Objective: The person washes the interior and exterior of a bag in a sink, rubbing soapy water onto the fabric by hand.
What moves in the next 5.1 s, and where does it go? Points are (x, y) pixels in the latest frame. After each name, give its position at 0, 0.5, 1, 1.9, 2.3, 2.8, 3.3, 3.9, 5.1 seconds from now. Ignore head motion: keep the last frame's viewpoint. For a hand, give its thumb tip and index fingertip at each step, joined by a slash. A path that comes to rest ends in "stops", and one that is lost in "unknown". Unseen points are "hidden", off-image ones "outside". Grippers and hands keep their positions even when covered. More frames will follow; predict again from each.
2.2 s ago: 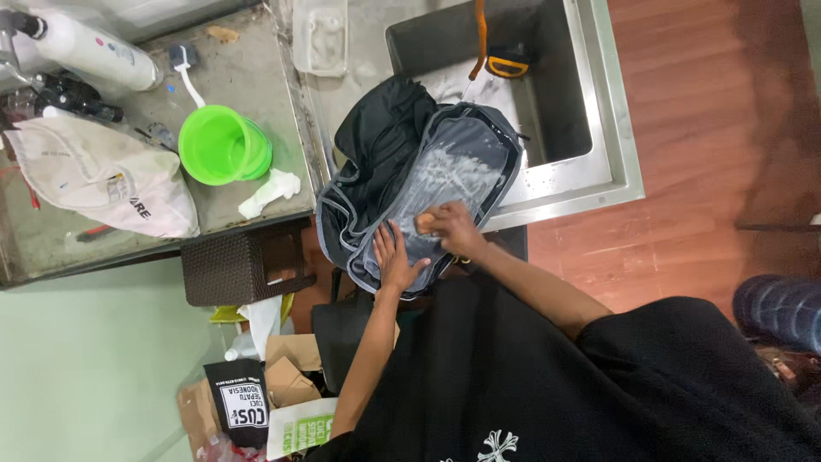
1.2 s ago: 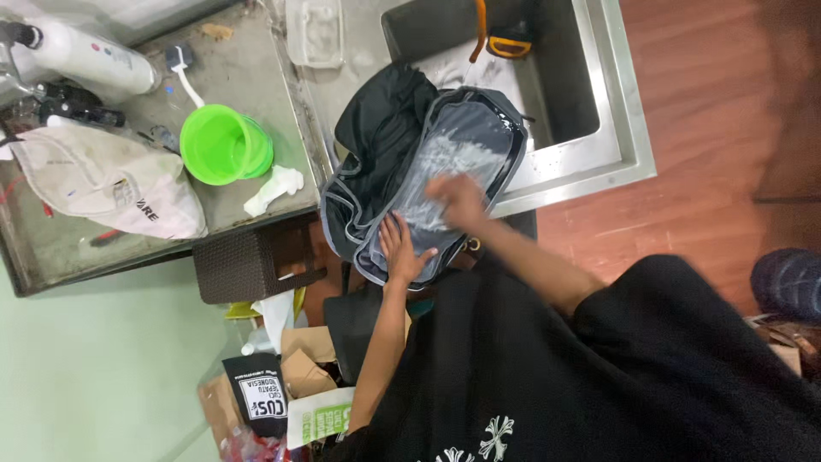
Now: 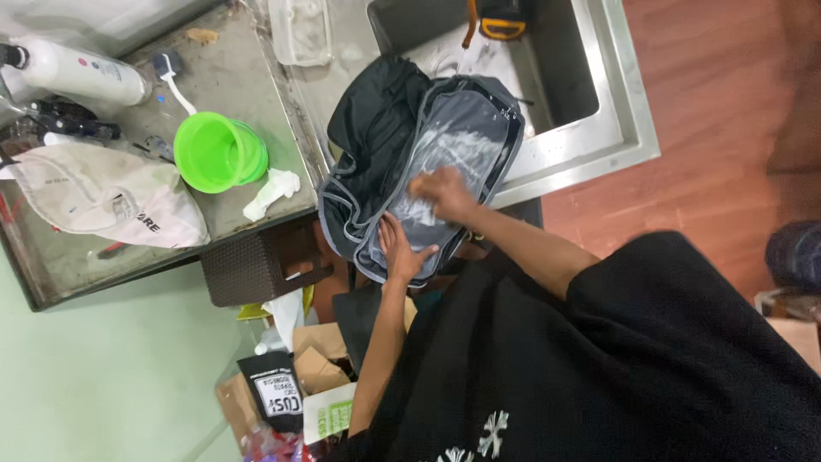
black and gray fabric bag: (419, 167) (417, 164) (416, 165) (416, 162) (415, 156) (416, 156) (414, 156) (419, 160) (405, 154)
wooden scrub brush: (421, 186) (428, 152) (395, 205) (434, 206) (424, 246) (423, 160) (379, 202) (413, 161) hidden
left hand: (438, 245)/(388, 212) (440, 248)/(386, 212) (404, 248)/(368, 211) (343, 218)/(359, 202) (336, 220)/(363, 201) (337, 225)/(366, 207) stops
right hand: (425, 205)/(411, 195) (429, 164)/(422, 159) (393, 210)/(386, 212) (441, 235)/(426, 210) (438, 274)/(424, 259) (425, 185)/(423, 163) (389, 226)/(377, 212) (417, 172)/(414, 175) (428, 134)/(430, 133)

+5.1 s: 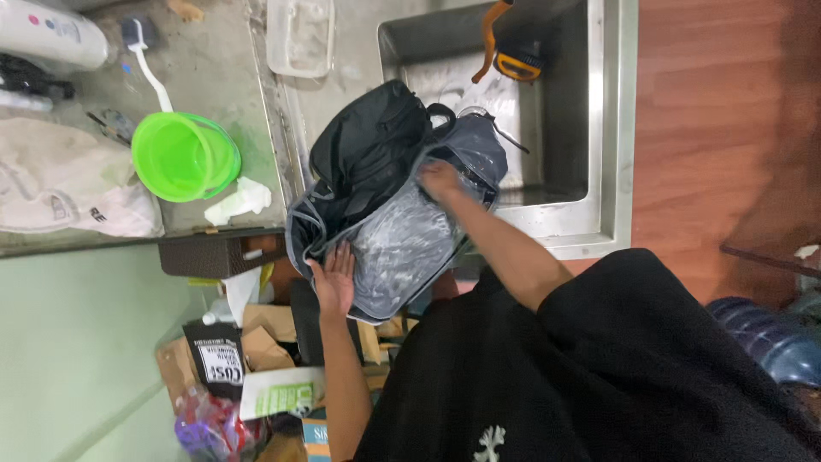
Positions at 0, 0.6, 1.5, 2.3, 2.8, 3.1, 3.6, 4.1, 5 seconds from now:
black and gray fabric bag: (391, 195) (399, 193) (404, 192) (380, 208) (400, 185) (404, 167) (406, 165) (424, 143) (416, 150)
orange rubber hose: (489, 36) (489, 36) (514, 44) (501, 95) (501, 111) (504, 117) (500, 110) (527, 83) (520, 79)
left hand: (307, 258)/(337, 242) (312, 253)/(341, 243) (318, 258)/(345, 246) (355, 274)/(313, 276) (388, 203)/(357, 187) (388, 173)/(361, 156) (395, 178)/(347, 170) (394, 142)/(360, 114) (348, 176)/(321, 153)
right hand: (419, 169)/(421, 167) (473, 190)/(463, 186) (480, 73)/(487, 72) (451, 216)/(437, 205) (438, 215)/(426, 201) (450, 222)/(439, 211) (440, 221)/(426, 205) (486, 195)/(479, 191) (505, 173)/(509, 178)

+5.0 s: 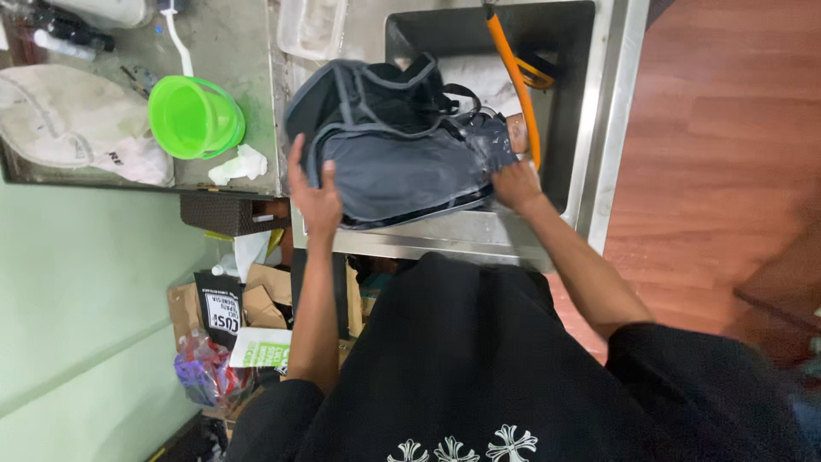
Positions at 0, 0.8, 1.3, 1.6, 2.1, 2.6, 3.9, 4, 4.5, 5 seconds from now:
black and gray fabric bag: (391, 144) (362, 171) (362, 170) (375, 161) (377, 155) (378, 157) (377, 153) (377, 154) (367, 157) (423, 157)
orange rubber hose: (520, 87) (540, 97) (512, 127) (513, 124) (524, 113) (542, 106) (515, 89) (516, 93) (497, 100) (533, 105)
left hand: (325, 159)/(300, 135) (284, 215)/(260, 204) (431, 222)/(430, 198) (441, 198)/(435, 195) (436, 182)/(436, 186) (459, 188)/(456, 187) (430, 210)/(431, 201) (426, 215)/(428, 201) (367, 227)/(369, 217) (446, 126)/(446, 127)
right hand: (497, 178)/(501, 184) (495, 182)/(504, 181) (454, 211)/(466, 212) (451, 209)/(454, 206) (479, 210)/(486, 206) (502, 190)/(507, 196) (449, 168)/(446, 160) (450, 167)/(453, 170) (427, 176)/(427, 175) (480, 186)/(482, 161)

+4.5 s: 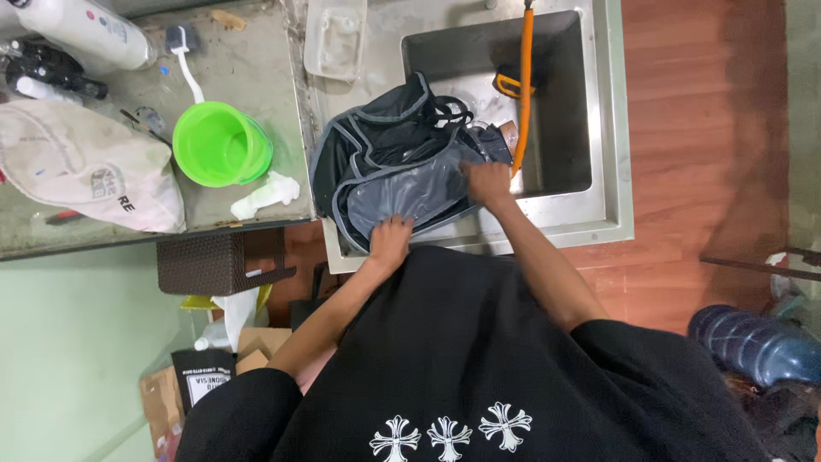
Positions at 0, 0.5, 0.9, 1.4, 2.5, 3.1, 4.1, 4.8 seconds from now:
black and gray fabric bag: (400, 164) (454, 157) (463, 149) (486, 135) (424, 143) (393, 162) (406, 159) (415, 151)
wooden scrub brush: (509, 135) (509, 135) (509, 135) (509, 135) (509, 135) (509, 135) (509, 135) (500, 106)
orange rubber hose: (526, 90) (589, 78) (586, 75) (561, 67) (553, 76) (511, 79) (521, 74) (499, 40)
left hand: (407, 235)/(408, 223) (478, 122)/(471, 127) (431, 135)/(431, 146) (469, 162)/(412, 194) (340, 133)/(321, 159) (418, 183)/(398, 159) (388, 223)/(373, 200) (384, 218)/(370, 203)
right hand: (467, 170)/(461, 172) (537, 159)/(532, 137) (518, 162)/(505, 156) (522, 137)/(519, 144) (529, 157)/(530, 162) (458, 176)/(445, 169) (496, 170)/(499, 174) (504, 117)/(505, 126)

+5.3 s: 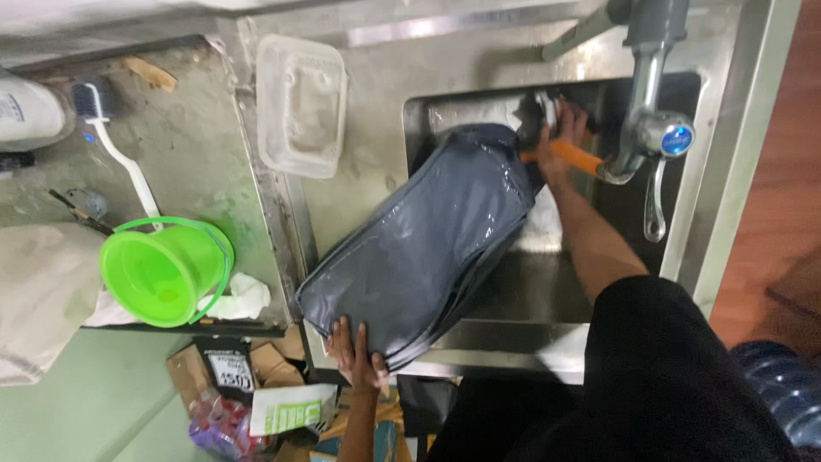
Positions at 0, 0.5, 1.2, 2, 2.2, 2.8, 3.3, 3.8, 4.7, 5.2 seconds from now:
black and gray fabric bag: (421, 246) (415, 251) (413, 254) (413, 258) (413, 258) (412, 262) (413, 260) (411, 271) (372, 306) (372, 309)
wooden scrub brush: (549, 113) (495, 120) (497, 134) (515, 138) (515, 151) (526, 157) (511, 136) (608, 226) (312, 107) (332, 148)
right hand: (545, 120)/(561, 100) (501, 113)/(486, 115) (513, 125)/(502, 136) (520, 145)/(510, 146) (522, 146)/(515, 153) (539, 147)/(518, 155) (520, 133)/(512, 136) (598, 256)/(629, 199) (297, 128)/(300, 88) (299, 184)/(309, 134)

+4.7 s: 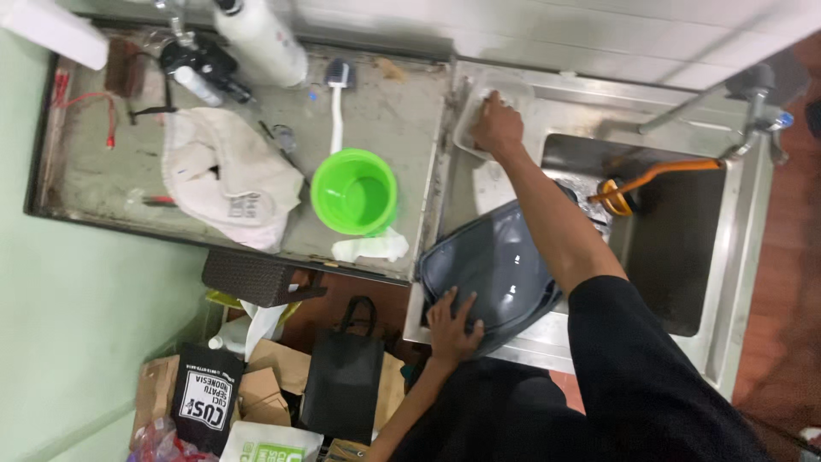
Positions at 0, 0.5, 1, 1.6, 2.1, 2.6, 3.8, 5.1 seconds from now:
black and gray fabric bag: (494, 269) (495, 271) (513, 255) (523, 258) (527, 259) (527, 260) (523, 260) (513, 257)
wooden scrub brush: (482, 122) (521, 134) (504, 255) (527, 254) (511, 280) (481, 266) (532, 257) (523, 249)
left hand: (481, 320)/(475, 294) (482, 321)/(475, 293) (483, 317)/(458, 285) (482, 319)/(458, 285) (480, 319)/(457, 284) (477, 319)/(451, 287) (463, 311)/(456, 284) (460, 314)/(461, 298)
right hand: (478, 128)/(491, 104) (506, 145)/(524, 116) (495, 261)/(497, 244) (518, 256)/(515, 244) (513, 285)/(510, 271) (464, 267)/(459, 254) (524, 263)/(520, 255) (528, 248)/(530, 231)

